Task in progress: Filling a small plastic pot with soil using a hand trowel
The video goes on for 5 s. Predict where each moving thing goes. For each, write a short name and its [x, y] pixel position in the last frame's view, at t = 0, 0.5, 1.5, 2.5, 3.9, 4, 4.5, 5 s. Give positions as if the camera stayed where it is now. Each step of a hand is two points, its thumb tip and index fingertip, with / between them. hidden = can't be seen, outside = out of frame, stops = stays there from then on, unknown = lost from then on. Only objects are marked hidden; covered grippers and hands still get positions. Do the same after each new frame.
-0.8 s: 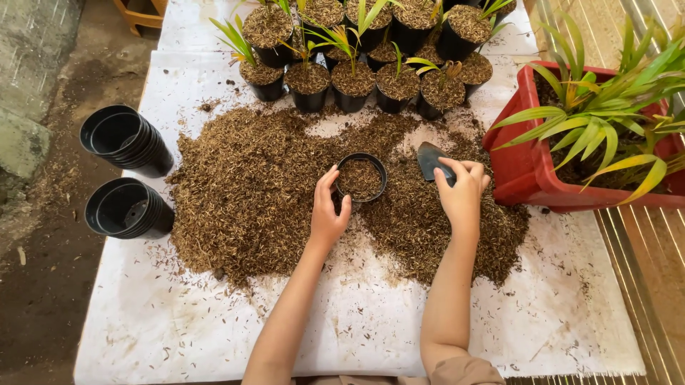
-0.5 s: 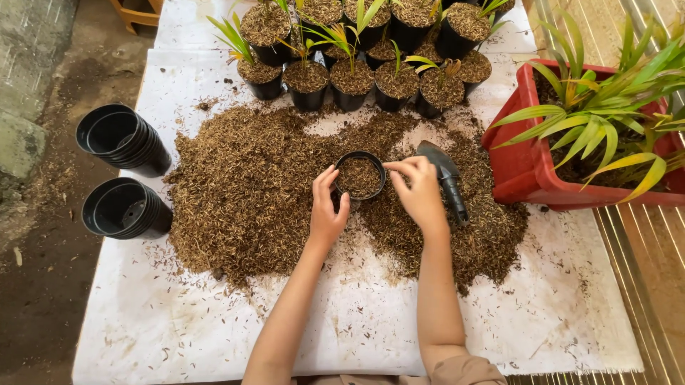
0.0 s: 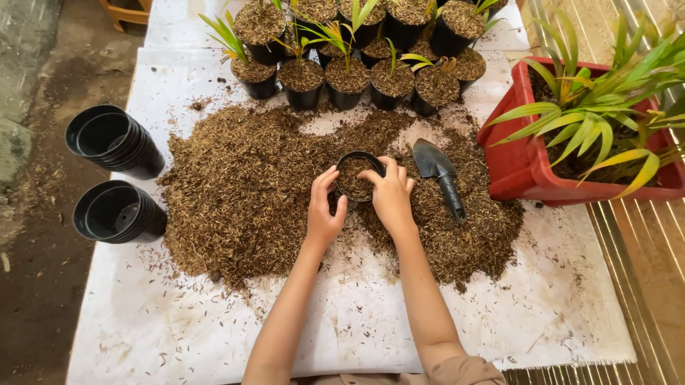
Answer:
right hand: [379, 185]/[362, 181] [379, 187]/[359, 184] [369, 189]/[357, 186] [372, 190]/[358, 188] [363, 182]/[358, 187] stops

